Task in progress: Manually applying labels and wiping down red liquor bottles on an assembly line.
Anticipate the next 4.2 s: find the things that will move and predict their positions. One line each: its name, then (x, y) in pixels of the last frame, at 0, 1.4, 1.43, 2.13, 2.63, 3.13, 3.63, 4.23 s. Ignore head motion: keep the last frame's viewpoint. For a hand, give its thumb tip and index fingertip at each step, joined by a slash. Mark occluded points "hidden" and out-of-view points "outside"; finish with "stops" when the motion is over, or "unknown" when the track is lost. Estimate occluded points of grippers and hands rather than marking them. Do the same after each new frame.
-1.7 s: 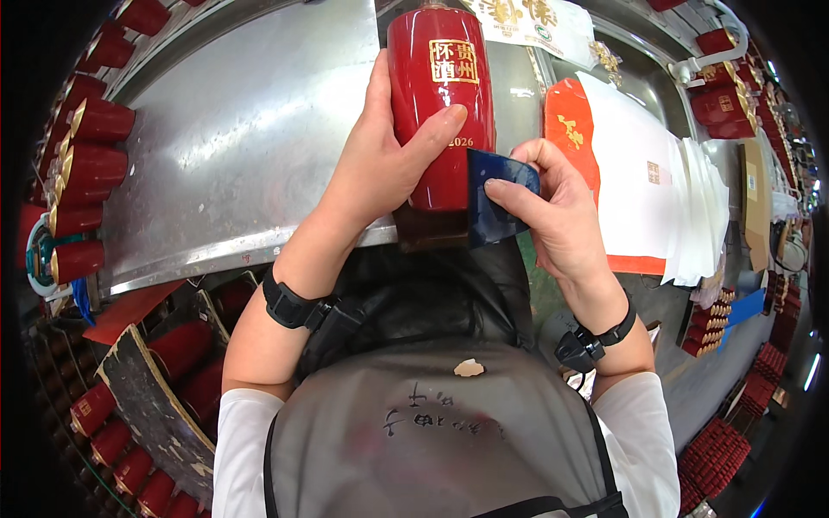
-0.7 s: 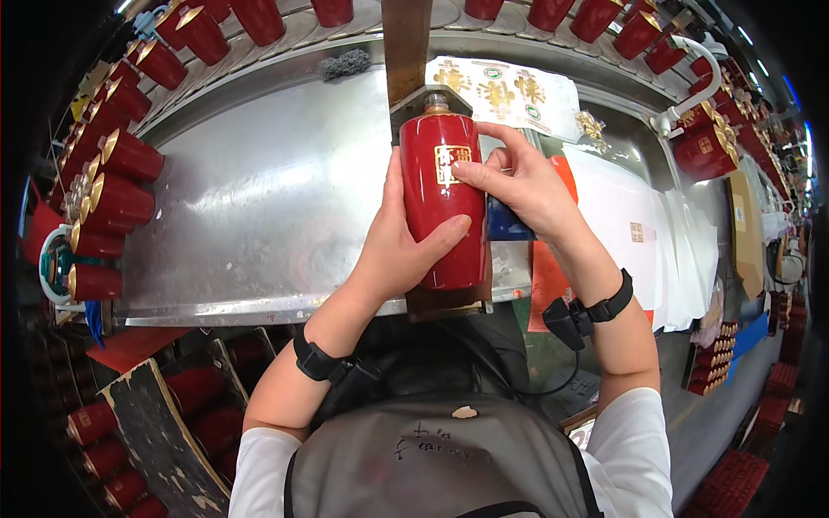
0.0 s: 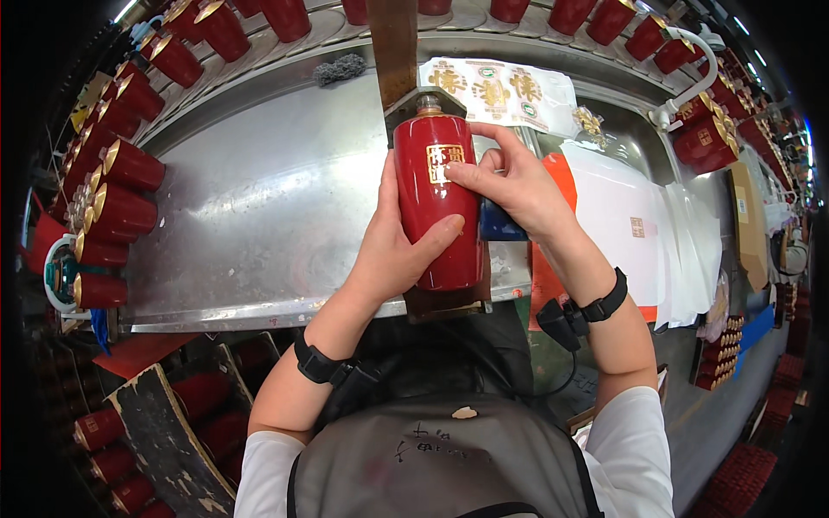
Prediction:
blue plastic squeegee: (501, 223) (488, 271) (488, 270) (491, 265) (508, 221) (514, 214) (440, 169) (441, 276)
left hand: (458, 221)/(396, 150) (451, 202)/(409, 143) (452, 201)/(407, 141) (450, 200)/(413, 140) (457, 224)/(401, 149) (460, 231)/(396, 149) (460, 232)/(395, 150) (435, 308)/(395, 203)
right hand: (450, 171)/(466, 135) (481, 270)/(487, 241) (480, 269)/(488, 241) (483, 264)/(490, 234) (461, 171)/(468, 147) (471, 167)/(470, 146) (440, 180)/(426, 153) (479, 269)/(457, 263)

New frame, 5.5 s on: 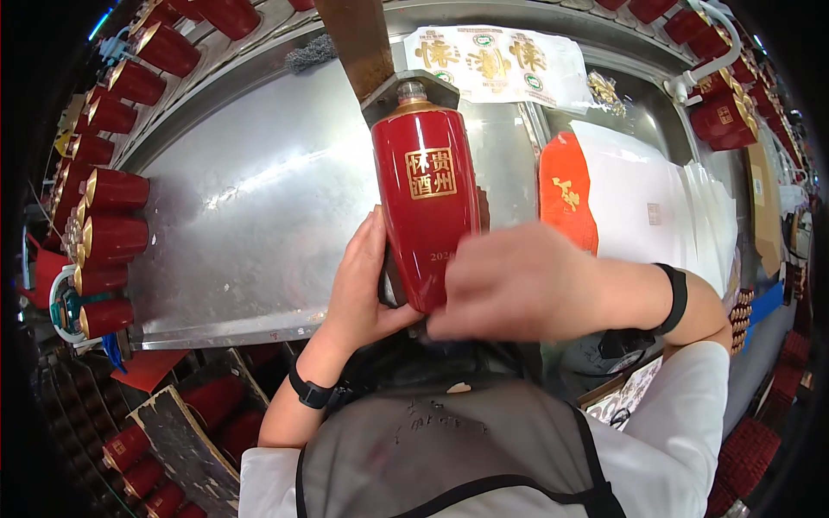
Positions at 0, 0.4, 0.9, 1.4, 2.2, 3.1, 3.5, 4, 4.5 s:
red bottle with square gold label: (427, 205) (431, 216) (431, 194) (470, 165) outside (149, 477) hidden hidden hidden
blue plastic squeegee: hidden hidden (502, 25) hidden hidden hidden (584, 225) (676, 279) (728, 302)
left hand: (427, 296)/(387, 203) (424, 299)/(386, 209) (405, 310)/(342, 171) (461, 124)/(447, 123) outside (132, 463)/(144, 488) (126, 466)/(125, 475) unknown
right hand: (465, 235)/(446, 230) (453, 288)/(429, 279) (490, 76)/(473, 59) (580, 15)/outside (549, 130)/(532, 91) (577, 198)/(574, 169) (564, 231)/(567, 188) (675, 286)/(690, 236) (738, 300)/(737, 287)

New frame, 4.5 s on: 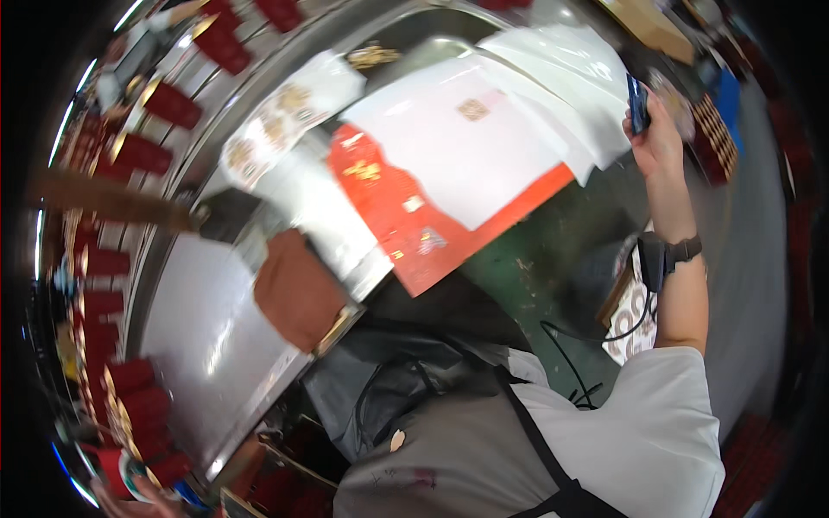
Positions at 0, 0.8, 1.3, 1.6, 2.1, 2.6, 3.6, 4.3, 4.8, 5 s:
blue plastic squeegee: (636, 104) (618, 377) (633, 382) (636, 382) (649, 376) (655, 380) (647, 377) (660, 369) (755, 321) (739, 424)
pink and gold decal sheets: hidden (660, 333) (660, 338) (664, 342) (662, 329) (663, 332) (661, 333) (666, 327) (780, 286) (753, 265)
right hand: (643, 92)/(631, 81) (628, 352)/(625, 355) (636, 369)/(632, 375) (634, 363)/(630, 367) (657, 359)/(653, 364) (664, 361)/(662, 367) (651, 362)/(650, 365) (669, 356)/(666, 360) (776, 296)/(780, 299) (780, 359)/(805, 321)

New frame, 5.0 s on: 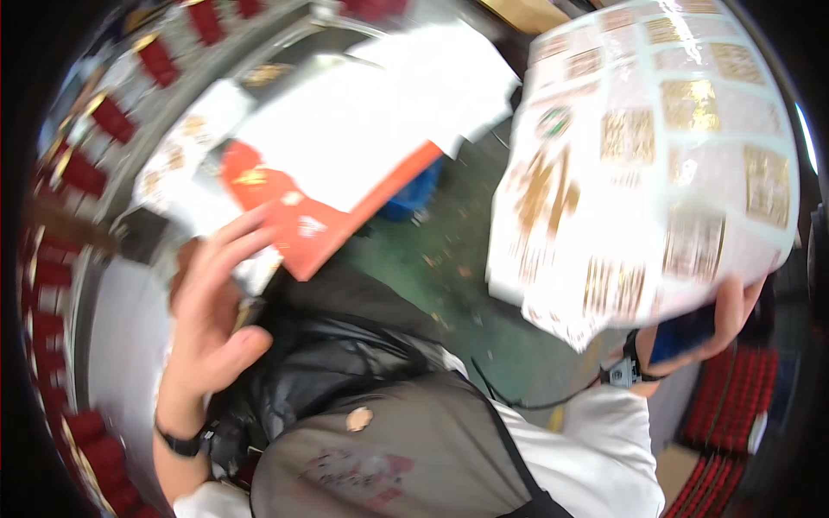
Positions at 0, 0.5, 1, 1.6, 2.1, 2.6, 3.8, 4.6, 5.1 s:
blue plastic squeegee: (686, 333) (473, 237) (430, 267) (420, 268) (424, 269) (416, 277) (418, 287) (364, 192) hidden
pink and gold decal sheets: (641, 175) (276, 162) (255, 211) (259, 205) (261, 206) (266, 200) (262, 207) (238, 248) (274, 44)
left hand: (257, 337)/(262, 239) (199, 239)/(185, 201) (209, 297)/(191, 249) (188, 272)/(204, 237) (173, 271)/(200, 230) (215, 265)/(218, 238) (217, 282)/(208, 249) (213, 347)/(195, 293) (142, 361)/(127, 334)
right hand: (707, 251)/(727, 209) (438, 191)/(432, 170) (395, 230)/(387, 219) (388, 219)/(382, 212) (392, 219)/(386, 219) (384, 228)/(378, 224) (380, 250)/(374, 243) (341, 218)/(320, 197) outside

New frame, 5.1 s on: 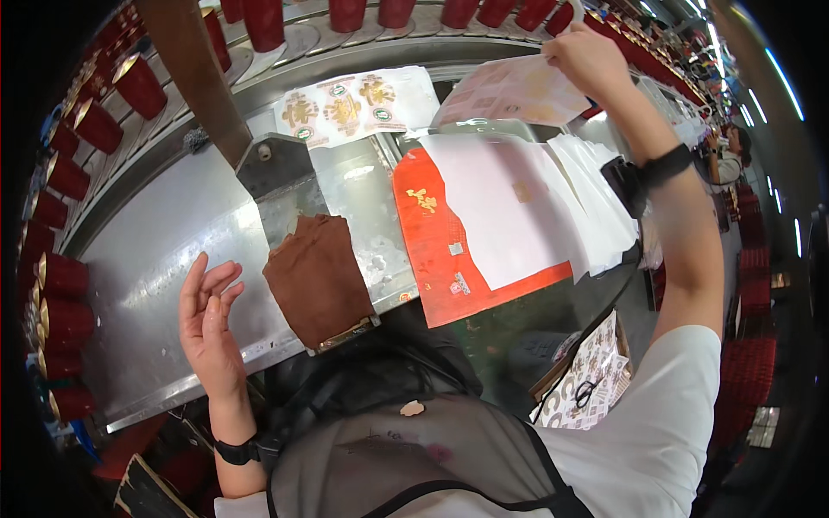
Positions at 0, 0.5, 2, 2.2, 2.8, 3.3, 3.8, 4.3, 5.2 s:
pink and gold decal sheets: (512, 93) (455, 117) hidden hidden hidden hidden hidden hidden (453, 122)
plain red bottle: (71, 401) (71, 401) (71, 401) (71, 401) (71, 401) (71, 401) (65, 393) hidden (306, 229)
left hand: (212, 299)/(205, 255) (199, 336)/(186, 303) (261, 352)/(231, 320) (267, 335)/(236, 302) (100, 332)/(77, 331) unknown
right hand: (557, 61)/(555, 56) (485, 102)/(479, 93) outside outside outside (542, 134)/(538, 111) (508, 105)/(496, 80) (444, 104)/(416, 75) (337, 241)/(329, 210)

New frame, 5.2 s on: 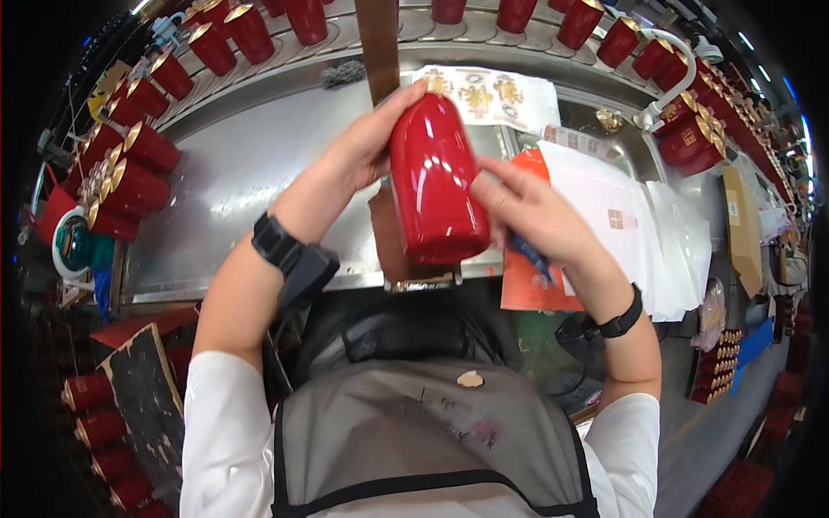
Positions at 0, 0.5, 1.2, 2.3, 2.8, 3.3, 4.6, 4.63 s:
blue plastic squeegee: (531, 256) (595, 248) (650, 241) (544, 89) (643, 178) (642, 158) (610, 153) (608, 155)
plain red bottle: (437, 175) (421, 195) (419, 179) stops
clear decal with gold character: (508, 95) (508, 95) (508, 95) (513, 76) (621, 152) (601, 140) (511, 88) (503, 90)
left hand: (420, 84)/(438, 110) (414, 115)/(412, 142) (318, 222)/(316, 200) (336, 257)/(325, 240) (332, 251)/(330, 231) (404, 266)/(404, 195) (422, 154)/(429, 111) (427, 148)/(433, 108)
right hand: (473, 185)/(460, 168) (427, 240)/(443, 173) (620, 191)/(614, 189) (523, 66)/(526, 64) (629, 158)/(634, 160) (608, 126)/(612, 127) (549, 86)/(543, 85) (546, 87)/(538, 86)

